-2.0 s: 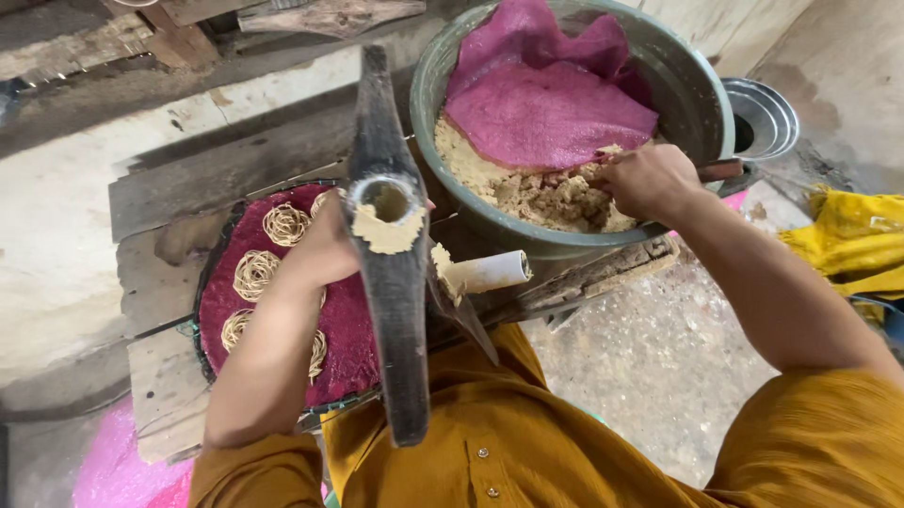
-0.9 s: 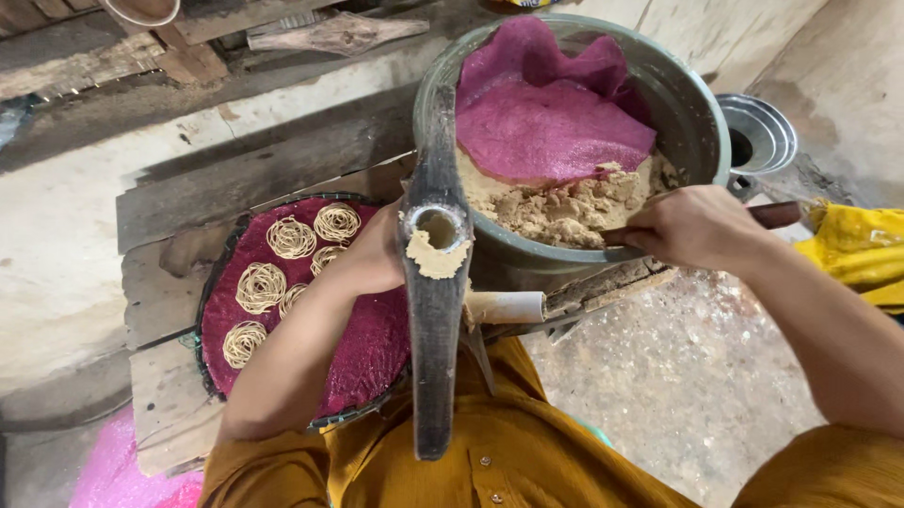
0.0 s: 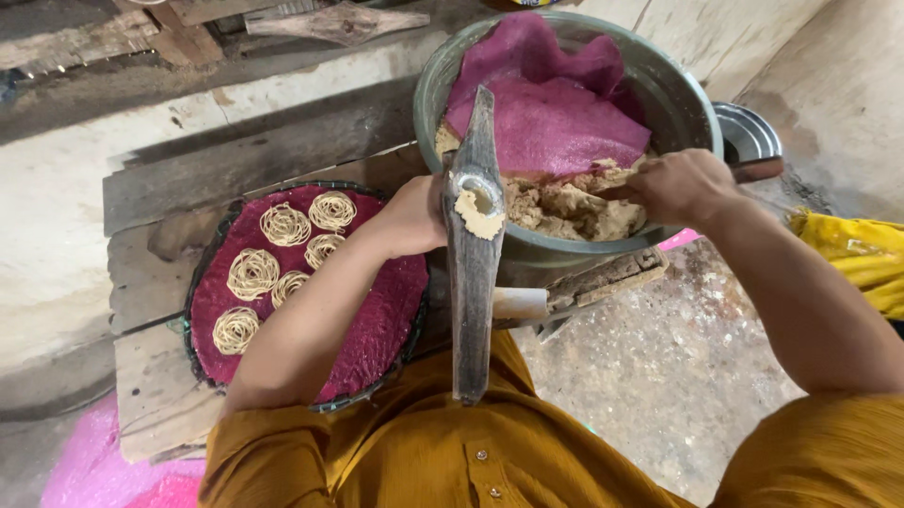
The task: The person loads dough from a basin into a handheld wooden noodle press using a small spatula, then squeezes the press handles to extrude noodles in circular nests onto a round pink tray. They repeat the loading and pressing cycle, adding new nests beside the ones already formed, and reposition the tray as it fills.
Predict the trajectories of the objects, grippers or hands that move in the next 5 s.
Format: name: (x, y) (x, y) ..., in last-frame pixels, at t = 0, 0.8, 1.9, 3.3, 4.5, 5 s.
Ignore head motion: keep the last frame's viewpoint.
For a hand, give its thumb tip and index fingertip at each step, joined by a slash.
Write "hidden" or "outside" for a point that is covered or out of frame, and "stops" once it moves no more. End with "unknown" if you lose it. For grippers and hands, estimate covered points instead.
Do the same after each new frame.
dark wooden press handle with metal barrel: (475, 226) (495, 218) (512, 196) (517, 200) (499, 183) (494, 184)
wooden press handle with white plunger: (501, 303) (468, 297) (490, 289) (491, 287) (489, 278) (487, 277)
long wooden spatula: (671, 183) (697, 163) (703, 47) (683, 94) (712, 97) (729, 92)
left hand: (479, 238)/(484, 201) (490, 230)/(498, 207) (510, 203)/(521, 186) (510, 211)/(517, 197) (502, 198)/(511, 158) (494, 195)/(504, 164)
right hand: (638, 198)/(641, 198) (693, 178)/(681, 170) (707, 51)/(718, 35) (597, 157)/(584, 132) (638, 127)/(648, 93) (673, 116)/(700, 91)

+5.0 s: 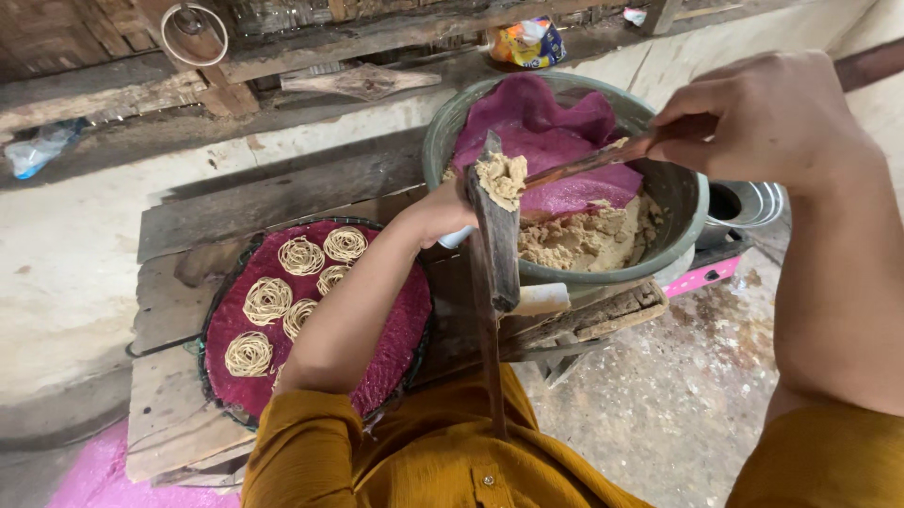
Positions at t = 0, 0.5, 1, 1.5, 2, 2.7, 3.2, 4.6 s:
dark wooden press handle with metal barrel: (496, 216) (499, 222) (507, 224) (495, 209) (497, 213) (318, 195) (316, 315) (373, 316)
wooden press handle with white plunger: (490, 303) (489, 308) (494, 313) (504, 313) (508, 319) (449, 284) (435, 248) (402, 285)
long wooden spatula: (692, 124) (659, 126) (681, 119) (676, 158) (599, 206) (647, 230) stops
left hand: (496, 225)/(504, 199) (500, 234)/(508, 213) (505, 235)/(513, 216) (501, 218)/(506, 193) (508, 216)/(514, 192) (376, 222)/(367, 193) (360, 347)/(347, 284) (226, 233)/(274, 223)
right hand: (649, 148)/(672, 127) (572, 173)/(579, 150) (614, 161)/(632, 144) (638, 150)/(651, 140) (584, 216)/(592, 212) (553, 278)/(539, 228) (441, 310)/(445, 195) (461, 302)/(451, 320)

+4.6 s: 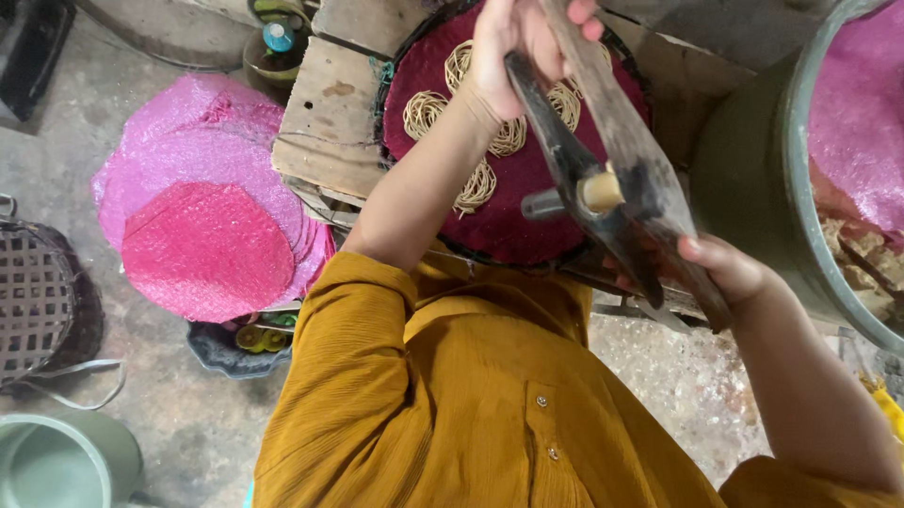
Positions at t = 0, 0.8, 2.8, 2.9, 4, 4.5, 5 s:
dark wooden press handle with metal barrel: (579, 183) (578, 200) (624, 159) (612, 157) (572, 159) (603, 150) (621, 91)
wooden press handle with white plunger: (638, 176) (645, 207) (674, 158) (656, 152) (626, 168) (648, 154) (666, 97)
left hand: outside outside/(522, 42) outside outside outside outside outside
right hand: (687, 243)/(621, 233) (693, 304)/(678, 279) (699, 230)/(664, 227) (683, 219)/(657, 222) (653, 253)/(657, 232) (670, 230)/(664, 207) (691, 175)/(687, 193)

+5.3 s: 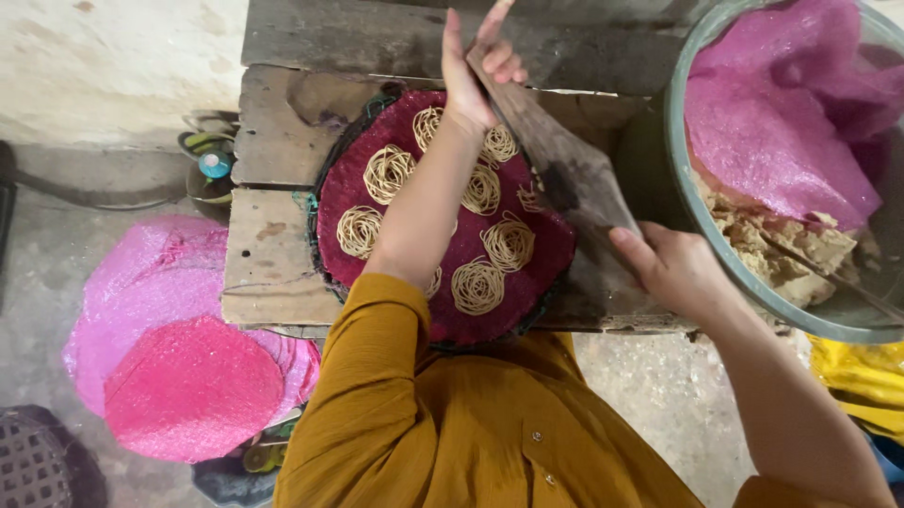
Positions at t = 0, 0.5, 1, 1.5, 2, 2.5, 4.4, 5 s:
dark wooden press handle with metal barrel: (541, 181) (553, 181) (530, 195) (530, 179) (581, 233) (613, 296) hidden (635, 226)
wooden press handle with white plunger: (576, 172) (586, 164) (556, 177) (551, 158) (614, 230) (640, 276) hidden (665, 206)
round dark-rimmed tray with pink liner: (444, 216) (444, 216) (444, 216) (444, 216) (452, 214) (445, 210) (403, 217) (403, 217)
round deep pink plastic sheet: (194, 388) (194, 388) (194, 388) (194, 388) (194, 388) (194, 388) (131, 395) (204, 139)
left hand: outside outside/(490, 8) (407, 1)/outside outside (351, 152)/(336, 137) (324, 181)/(299, 179) (185, 356)/(161, 346) (302, 152)/(286, 85)
right hand: (612, 227)/(625, 240) (624, 233)/(651, 235) (600, 248)/(620, 240) (576, 224)/(596, 205) (617, 333)/(618, 308) (628, 363)/(652, 344) (625, 284)/(632, 289) (639, 313)/(650, 305)

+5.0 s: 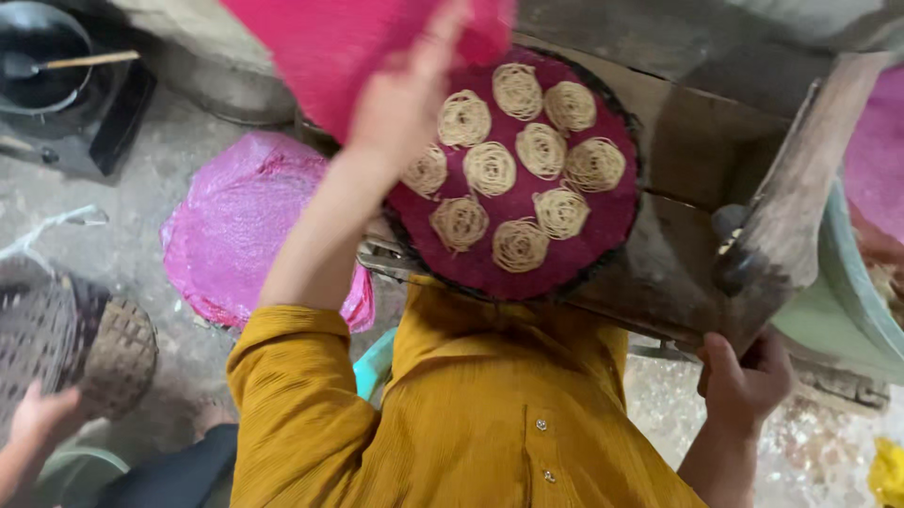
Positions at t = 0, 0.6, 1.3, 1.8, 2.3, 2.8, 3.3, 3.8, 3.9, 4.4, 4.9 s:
dark wooden press handle with metal barrel: (737, 247) (721, 242) (716, 198) (802, 317) (866, 220) (877, 127) (748, 206) (771, 237) (781, 241) (771, 255) (775, 239)
wooden press handle with white plunger: (780, 233) (765, 234) (763, 191) outside outside outside (788, 289) (778, 309) (780, 315) (757, 315) (743, 303)
round deep pink plastic sheet: (360, 42) (514, 161) (502, 163) stops
left hand: (434, 82)/(448, 8) (536, 257)/(586, 224) (697, 197)/(704, 158) (781, 299)/(763, 278) (876, 253)/outside outside (785, 237)/(814, 212) (796, 279)/(815, 239) (800, 284)/(826, 244) (779, 276)/(814, 247) (782, 257)/(808, 231)
right hand: (715, 337)/(729, 333) (716, 344)/(728, 329) (735, 295)/(706, 287) outside outside outside outside outside outside (891, 353)/(884, 352) outside

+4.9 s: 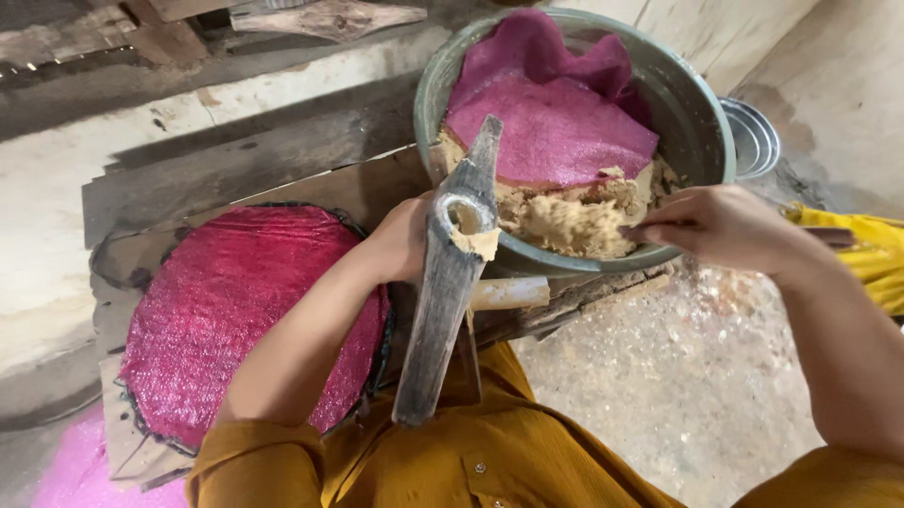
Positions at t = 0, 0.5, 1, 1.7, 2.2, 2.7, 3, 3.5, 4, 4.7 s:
dark wooden press handle with metal barrel: (458, 243) (492, 218) (475, 223) (488, 192) (496, 206) (491, 203) (503, 201) (482, 190) (499, 202) (486, 197)
wooden press handle with white plunger: (476, 299) (491, 282) (473, 287) (498, 271) (502, 279) (501, 275) (515, 278) (502, 269) (506, 279) (499, 275)
long wooden spatula: (727, 236) (697, 143) (709, 76) (753, 61) (723, 69) (758, 78) (675, 86) (754, 109) (668, 77) (730, 64)
left hand: (469, 252)/(474, 221) (495, 216)/(495, 200) (487, 229)/(502, 201) (507, 210)/(520, 175) (519, 209)/(533, 178) (507, 201)/(509, 175) (522, 202)/(520, 193) (509, 211)/(518, 185) (517, 195)/(518, 178) (512, 203)/(520, 189)
right hand: (645, 239)/(642, 235) (649, 174)/(637, 155) (622, 146)/(622, 120) (692, 87)/(731, 50) (609, 141)/(618, 116) (668, 122)/(692, 102) (574, 162)/(581, 146) (669, 138)/(688, 110) (567, 137)/(590, 144) (611, 109)/(637, 94)

